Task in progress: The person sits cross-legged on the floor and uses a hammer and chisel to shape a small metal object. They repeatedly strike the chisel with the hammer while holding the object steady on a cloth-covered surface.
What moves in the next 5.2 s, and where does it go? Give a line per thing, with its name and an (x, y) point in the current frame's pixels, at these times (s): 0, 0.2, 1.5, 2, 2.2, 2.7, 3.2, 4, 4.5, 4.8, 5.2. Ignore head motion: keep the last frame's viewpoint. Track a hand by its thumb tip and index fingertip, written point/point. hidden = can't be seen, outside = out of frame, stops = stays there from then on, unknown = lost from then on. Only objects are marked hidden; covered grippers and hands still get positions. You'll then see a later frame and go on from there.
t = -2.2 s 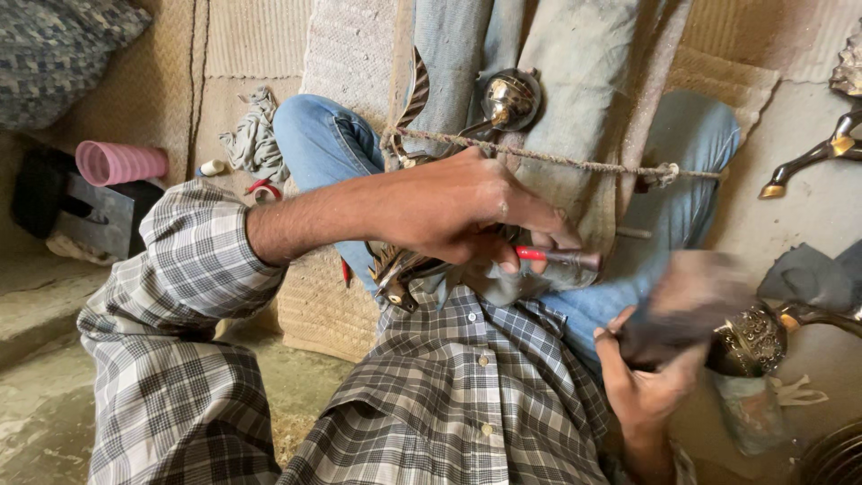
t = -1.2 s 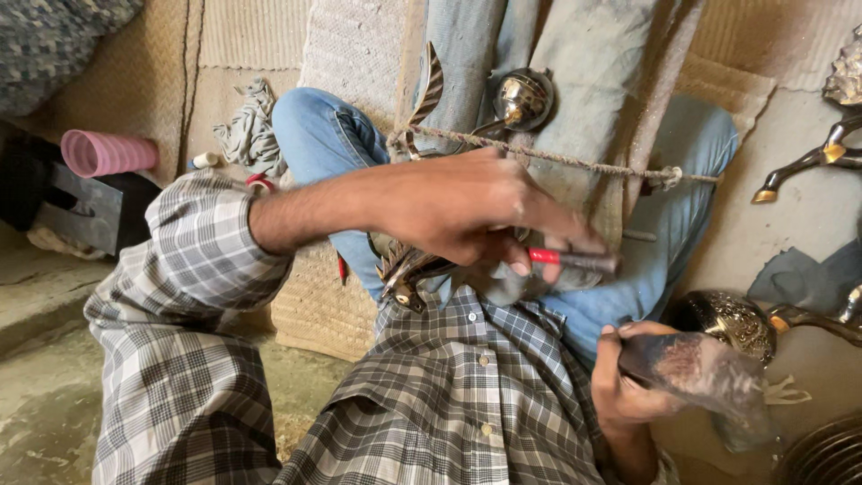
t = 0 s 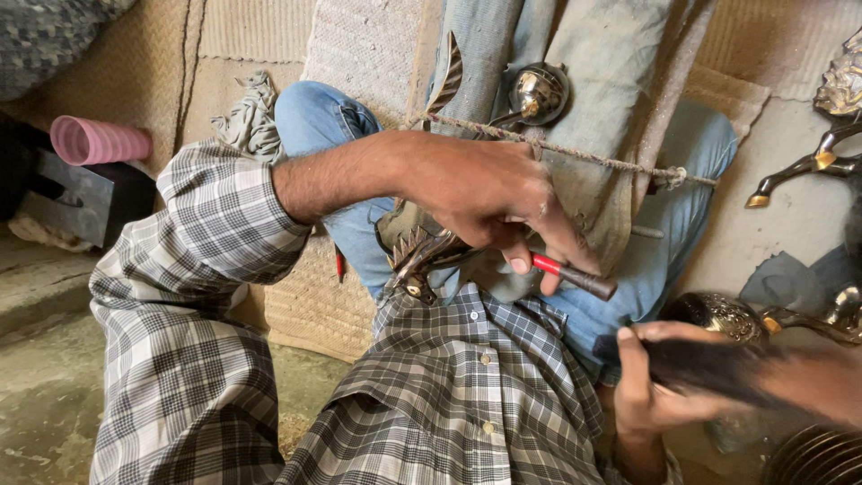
chisel with red band: (563, 272) (563, 276) (562, 238) (558, 219) (548, 213) (519, 199) (355, 191) (376, 125) (423, 100) (403, 113) (440, 46)
dark wooden mallet: (734, 375) (735, 400) (658, 276) (693, 237) (671, 226) (649, 194) (813, 169) (740, 164) stops
small metal horse figurine on a ball: (434, 251) (434, 251) (434, 251) (434, 251) (434, 251) (434, 251) (434, 251) (434, 251) (468, 182) (458, 188) (508, 105)
knotted rope: (566, 152) (566, 152) (566, 152) (566, 152) (566, 152) (566, 152) (566, 152) (537, 133) (509, 188) (493, 196) (543, 87)
left hand: (528, 269)/(596, 274) (526, 277)/(603, 286) (510, 235)/(566, 229) (510, 236)/(573, 195) (504, 235)/(551, 177) (487, 213)/(522, 166) (390, 193)/(353, 163) (405, 120)/(406, 92) (457, 113)/(450, 125) (430, 128)/(435, 139) (469, 48)/(450, 74)
right hand: (639, 327)/(766, 353) (656, 334)/(778, 370) (628, 305)/(677, 282) (664, 287)/(746, 230) (677, 285)/(742, 219) (708, 273)/(720, 181) (721, 234)/(838, 192) (672, 166)/(681, 134) (521, 233)/(548, 208) (530, 228)/(541, 213) (577, 130)/(591, 101)

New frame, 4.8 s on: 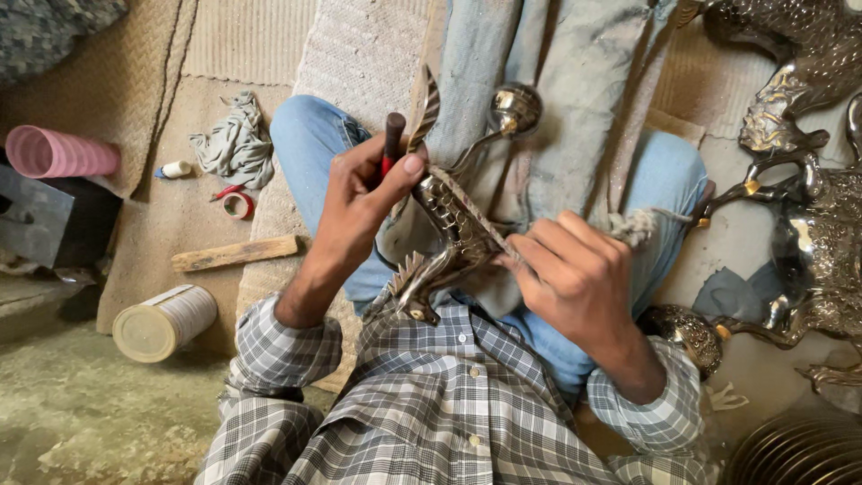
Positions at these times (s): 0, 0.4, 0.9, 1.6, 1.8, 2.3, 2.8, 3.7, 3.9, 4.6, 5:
chisel with red band: (392, 145) (427, 86) (419, 121) (401, 199) (389, 194) (476, 254) (426, 228) (408, 237) (449, 218) (568, 128) (594, 142)
dark wooden mallet: (703, 199) (703, 199) (703, 199) (703, 199) (703, 199) (703, 199) (703, 199) (703, 199) (703, 199) (712, 224) (800, 299)
small metal horse figurine on a ball: (455, 218) (501, 142) (505, 147) stops
knotted rope: (485, 226) (528, 127) (530, 152) (512, 241) (514, 235) (520, 242) (491, 232) (581, 245) stops
left hand: (419, 161)/(421, 171) (455, 89)/(435, 112) (464, 130)/(442, 89) (415, 212)/(406, 196) (426, 223)/(404, 201) (480, 266)/(469, 236) (445, 232)/(424, 212) (434, 245)/(413, 205) (441, 232)/(449, 207) (586, 152)/(590, 98) (590, 170)/(614, 107)
right hand: (512, 257)/(523, 243) (553, 167)/(566, 141) (580, 172)/(601, 133) (539, 268)/(543, 247) (524, 270)/(548, 238) (520, 274)/(536, 246) (495, 265)/(511, 241) (615, 289)/(657, 267) (666, 290)/(696, 274) (645, 289)/(707, 234) (748, 315)/(842, 303)

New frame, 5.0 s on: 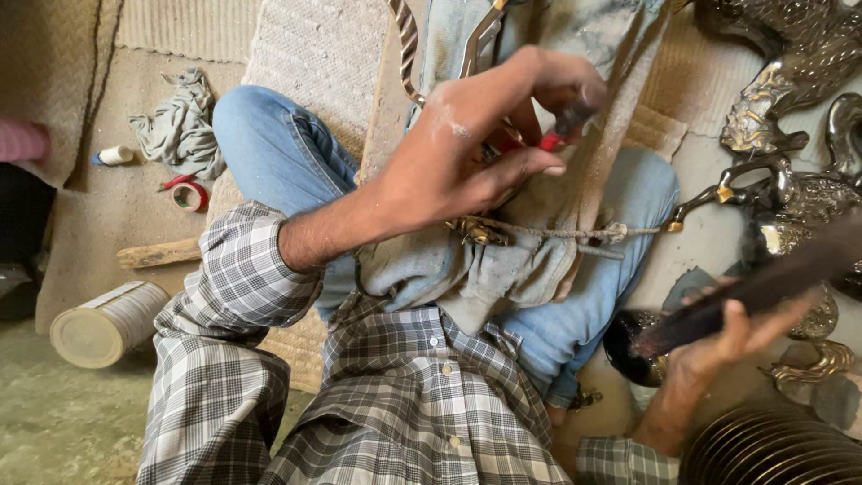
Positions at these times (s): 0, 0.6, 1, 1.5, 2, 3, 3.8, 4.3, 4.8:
chisel with red band: (563, 128) (599, 129) (611, 142) (611, 154) (603, 153) (588, 173) (581, 188) (588, 133) (600, 131)
dark wooden mallet: (757, 290) (751, 267) (768, 320) (798, 217) (801, 197) (784, 240) (695, 211) (775, 194) hidden
left hand: (559, 157)/(583, 92) (577, 166)/(619, 90) (581, 174)/(631, 117) (582, 171)/(637, 127) (570, 169)/(626, 115) (552, 192)/(599, 148) (551, 175)/(608, 155) (566, 156)/(599, 102) (568, 160)/(604, 104)
right hand: (710, 297)/(797, 286) (639, 291)/(713, 268) (743, 305)/(792, 288) (747, 284)/(776, 279) (761, 272)/(768, 274) (732, 268)/(756, 264) (713, 282)/(789, 217) (724, 273)/(764, 251) (788, 268)/(797, 276)

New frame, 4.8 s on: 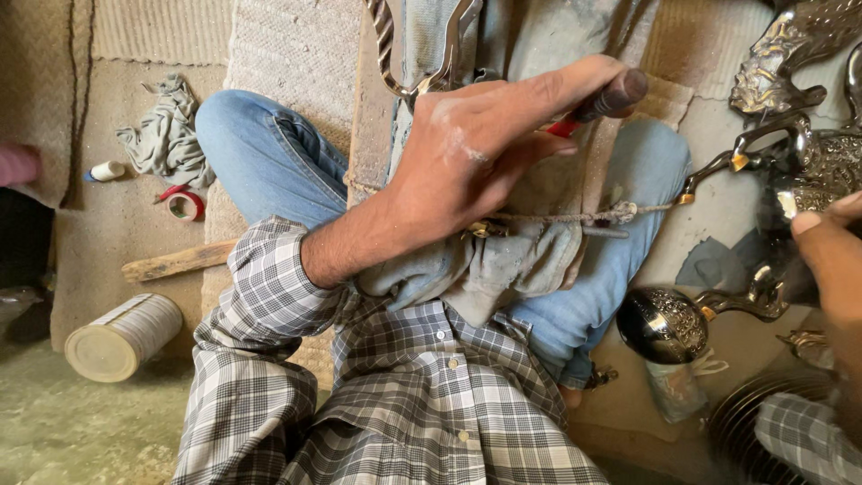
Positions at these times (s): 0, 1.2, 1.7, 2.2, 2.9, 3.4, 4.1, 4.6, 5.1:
chisel with red band: (593, 108) (562, 122) (600, 138) (618, 154) (622, 198) (611, 230) (583, 118) (566, 125) (534, 113)
dark wooden mallet: hidden (723, 116) (815, 157) (828, 257) (721, 227) (723, 288) (795, 173) (831, 141) (709, 89)
left hand: (561, 141)/(594, 78) (546, 136)/(578, 82) (555, 145)/(611, 105) (534, 170)/(601, 128) (583, 185)/(657, 170) (536, 213)/(537, 204) (553, 150)/(590, 94) (534, 142)/(581, 89) (521, 142)/(529, 81)
right hand: (805, 234)/(815, 241) (777, 202)/(786, 184) (773, 239)/(778, 229) (758, 253)/(778, 253) (679, 273)/(741, 240) (662, 277)/(717, 265) (752, 250)/(821, 209) (779, 221)/(803, 201) (757, 180)/(780, 155)

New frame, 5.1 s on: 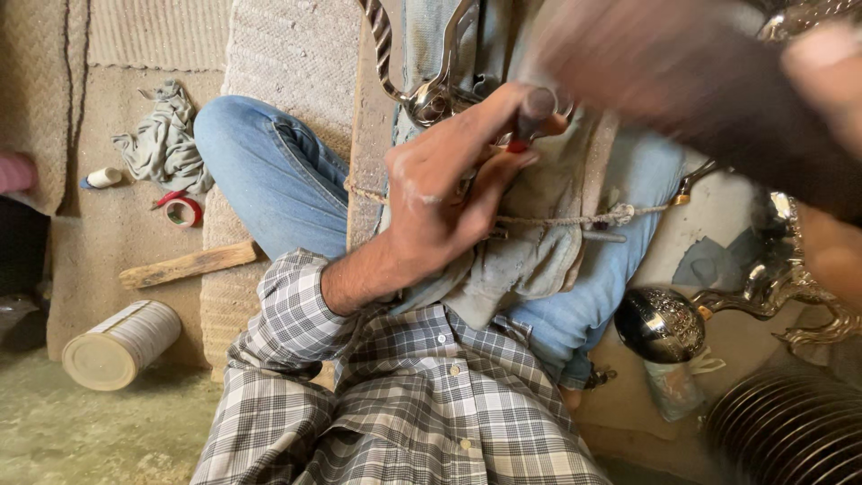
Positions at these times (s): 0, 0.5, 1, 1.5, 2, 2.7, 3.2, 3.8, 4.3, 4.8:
chisel with red band: (528, 121) (502, 137) (515, 146) (567, 153) (607, 182) (623, 211) (587, 169) (550, 150) (524, 156) (544, 167)
dark wooden mallet: (700, 94) (665, 102) (690, 112) (817, 151) (803, 246) (773, 276) (743, 238) (687, 142) (714, 133) (743, 123)
left hand: (517, 149)/(522, 91) (511, 156)/(494, 108) (514, 168)/(509, 126) (515, 163)/(572, 127) (541, 191)/(620, 150) (576, 207)/(642, 185) (579, 185)/(620, 148) (526, 181)/(548, 127) (520, 183)/(527, 132) (527, 186)/(547, 148)
right hand: (749, 183)/(771, 158) (737, 177)/(758, 151) (747, 197)/(772, 173) (749, 224)/(770, 197) (719, 248)/(747, 251) (671, 280)/(822, 253) (656, 273)/(772, 240) (737, 235)/(759, 177) (728, 217)/(745, 171) (720, 231)/(734, 198)

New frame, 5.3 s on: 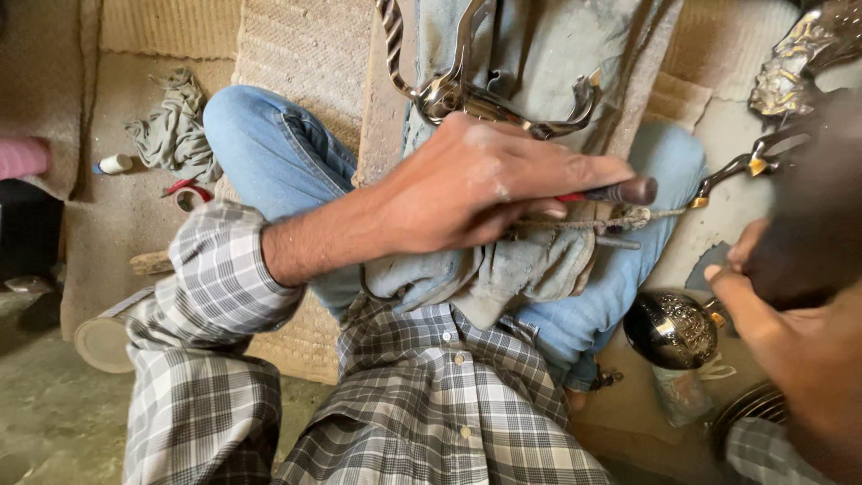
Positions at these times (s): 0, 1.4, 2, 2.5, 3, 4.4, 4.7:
chisel with red band: (603, 194) (580, 159) (558, 144) (475, 114) (601, 175) (568, 185) (540, 169)
dark wooden mallet: (808, 222) (797, 228) (808, 135) (695, 117) (734, 248) hidden (800, 151)
left hand: (550, 193)/(621, 165) (549, 191)/(596, 134) (522, 178)/(559, 119) (501, 150)/(488, 83) (567, 179)/(614, 156) (520, 175)/(558, 163) (522, 179)/(538, 146)
right hand: (724, 267)/(757, 231) (716, 278)/(839, 245) (737, 237)/(752, 212) (760, 227)/(799, 132) (613, 284)/(697, 257) (785, 302)/(793, 293) (766, 262)/(777, 259)

